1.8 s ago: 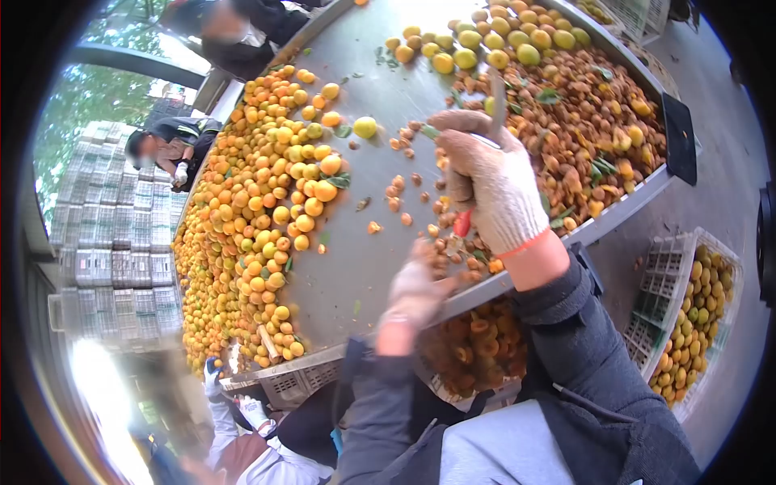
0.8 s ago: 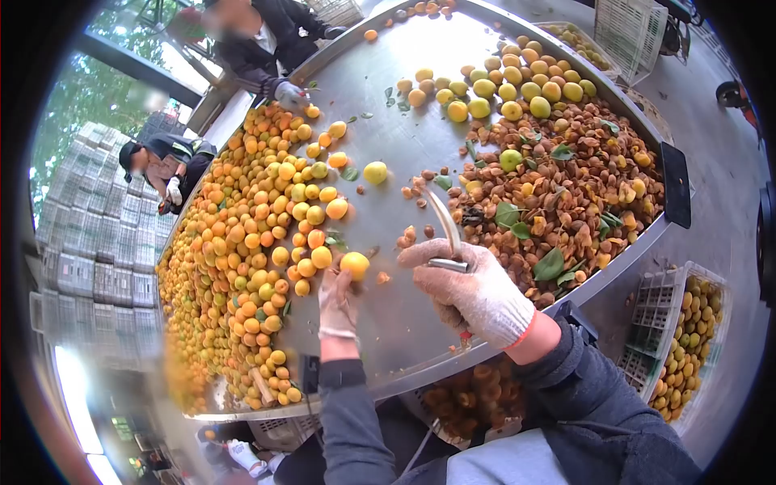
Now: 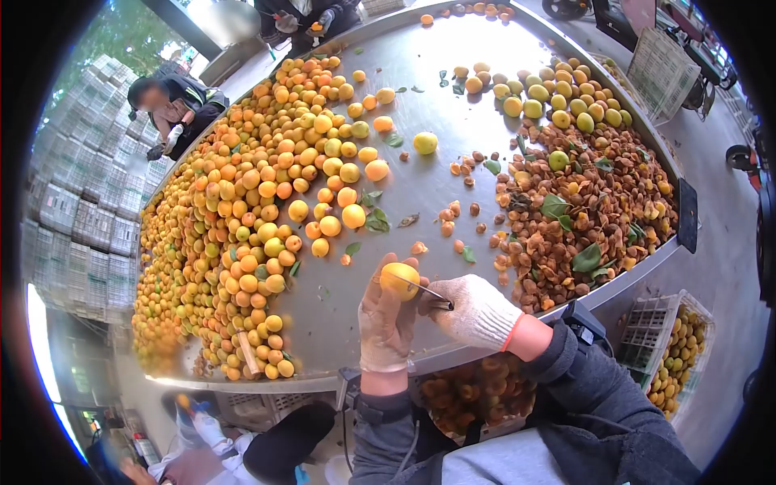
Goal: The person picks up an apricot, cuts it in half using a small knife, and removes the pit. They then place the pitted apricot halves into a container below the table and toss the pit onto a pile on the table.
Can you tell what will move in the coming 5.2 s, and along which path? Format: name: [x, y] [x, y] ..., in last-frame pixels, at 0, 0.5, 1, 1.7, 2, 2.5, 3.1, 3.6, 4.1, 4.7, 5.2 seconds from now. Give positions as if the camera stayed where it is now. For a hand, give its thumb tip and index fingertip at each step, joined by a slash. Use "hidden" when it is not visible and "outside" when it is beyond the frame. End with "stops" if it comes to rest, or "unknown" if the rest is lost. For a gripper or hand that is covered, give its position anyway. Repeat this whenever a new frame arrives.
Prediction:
small curved knife with red handle: [436, 297] [435, 311] [439, 314] [424, 315] [429, 320] [429, 319] [452, 273] [481, 249] [492, 242] [484, 243] [463, 238]
orange apricot: [399, 281] [393, 328] [395, 350] [342, 359] [332, 348] [349, 353] [406, 351] [411, 419] [400, 334] [453, 322] [372, 313]
left hand: [388, 291]/[393, 258] [421, 310]/[396, 272] [437, 319]/[395, 282] [419, 317]/[389, 285] [418, 313]/[386, 276] [423, 316]/[387, 277] [420, 309]/[414, 280] [415, 358]/[446, 330] [380, 299]/[413, 290] [413, 296]/[438, 296] [384, 291]/[375, 276]
right hand: [437, 310]/[424, 302] [438, 320]/[422, 312] [432, 327]/[421, 309] [419, 338]/[414, 337] [421, 318]/[420, 314] [429, 338]/[422, 340] [420, 297]/[419, 288] [456, 249]/[439, 258] [453, 248]/[441, 240] [435, 251]/[429, 243] [428, 247]/[420, 240]

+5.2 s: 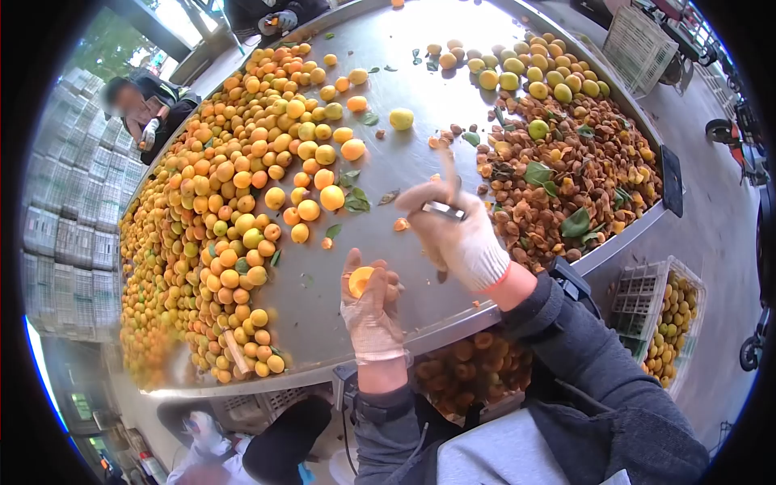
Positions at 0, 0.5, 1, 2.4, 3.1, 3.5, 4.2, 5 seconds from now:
small curved knife with red handle: [450, 204] [407, 285] [431, 223] [420, 295] [419, 300] [399, 298] [419, 299] [414, 300]
orange apricot: [363, 283] [375, 284] [451, 359] hidden hidden hidden hidden hidden
yellow-orange apricot: [332, 198] [332, 198] [332, 198] [377, 272] [394, 282] [383, 285] [390, 282] [382, 287]
left hand: [370, 268]/[359, 256] [350, 274]/[373, 256] [444, 345]/[451, 310] [345, 293]/[368, 254] [419, 292]/[378, 260] [400, 298]/[365, 264] [412, 298]/[368, 257] [414, 298]/[372, 266]
right hand: [414, 215]/[405, 210] [401, 298]/[383, 276] [410, 246]/[409, 223] [408, 313]/[394, 305] [411, 305]/[399, 296] [401, 321]/[399, 317] [412, 300]/[397, 290] [415, 305]/[404, 295]

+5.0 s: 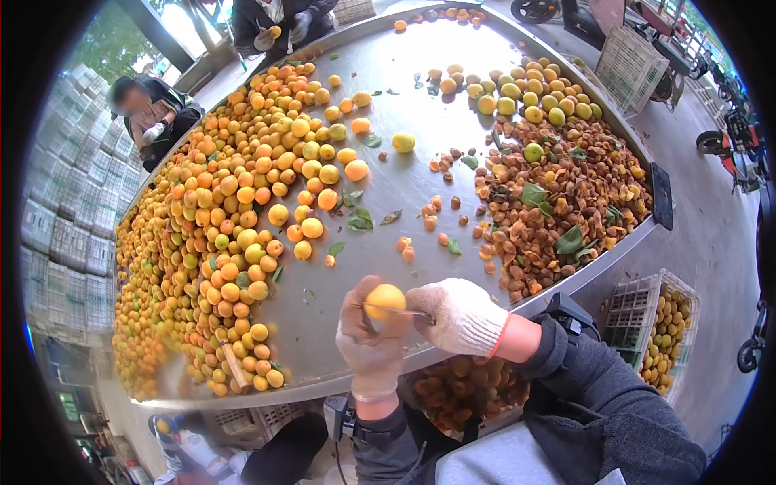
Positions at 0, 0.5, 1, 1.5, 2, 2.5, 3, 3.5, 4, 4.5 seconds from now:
small curved knife with red handle: [418, 314] [410, 308] [412, 307] [402, 304] [437, 251] [451, 249] [417, 286] [518, 234] [494, 224] [508, 244]
yellow-orange apricot: [384, 303] [388, 299] [390, 295] [384, 299] [398, 295] [374, 300] [404, 304] [429, 308] stops
left hand: [420, 311]/[380, 281] [413, 305]/[374, 279] [405, 302]/[381, 276] [405, 299]/[372, 278] [417, 300]/[376, 269] [338, 303]/[369, 269] [395, 297]/[403, 273] [405, 288]/[433, 285] [417, 289]/[434, 296] [415, 283]/[434, 287]
right hand: [419, 318]/[409, 309] [413, 313]/[405, 305] [416, 316]/[399, 304] [409, 327]/[410, 329] [414, 278]/[409, 268] [432, 235]/[410, 257] [393, 303]/[383, 296] [472, 223]/[462, 212] [448, 245]/[439, 233] [456, 242]/[449, 232]

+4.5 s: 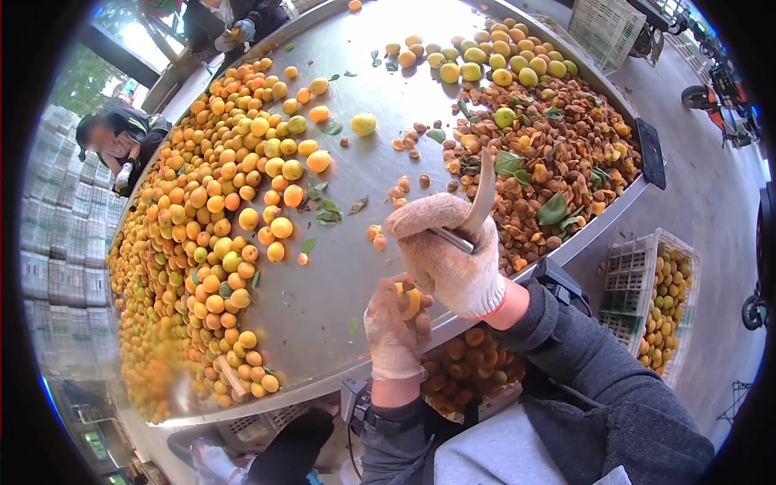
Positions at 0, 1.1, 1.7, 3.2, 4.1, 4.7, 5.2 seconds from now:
small curved knife with red handle: [468, 230] [398, 259] [406, 247] [398, 303] [398, 296] [395, 306] [393, 304]
yellow-orange apricot: [407, 302] [351, 291] [361, 322] hidden hidden hidden hidden
yellow-green apricot: hidden hidden hidden [333, 290] [364, 292] [355, 304] [350, 305]
left hand: [380, 277]/[405, 277] [329, 290]/[341, 266] [341, 314]/[348, 291] [325, 312]/[327, 272] [389, 302]/[352, 271] [368, 315]/[352, 273] [371, 312]/[339, 277]
right hand: [407, 234]/[395, 225] [371, 276]/[355, 257] [386, 269]/[387, 248] [396, 318]/[381, 316] [392, 311]/[390, 305] [387, 310]/[378, 300] [385, 314]/[374, 299]

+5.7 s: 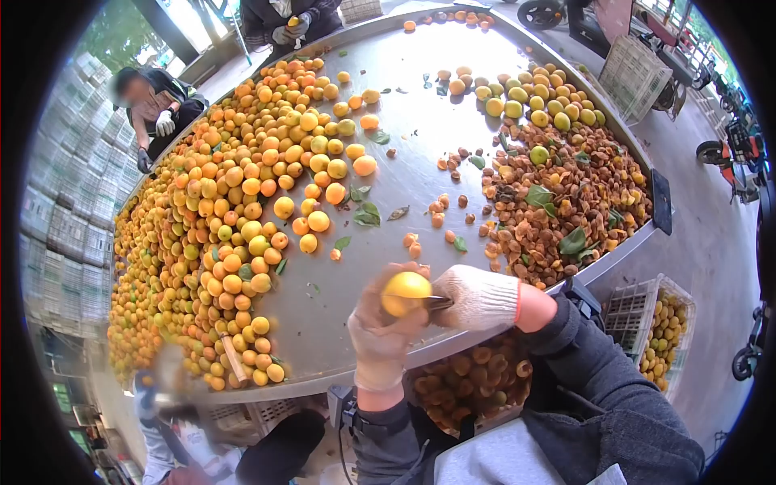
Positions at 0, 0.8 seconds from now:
small curved knife with red handle: [434, 302] [479, 286]
yellow-green apricot: [406, 295] [388, 294]
left hand: [425, 304]/[396, 264] [358, 285]/[377, 262]
right hand: [436, 316]/[433, 317] [463, 304]/[445, 295]

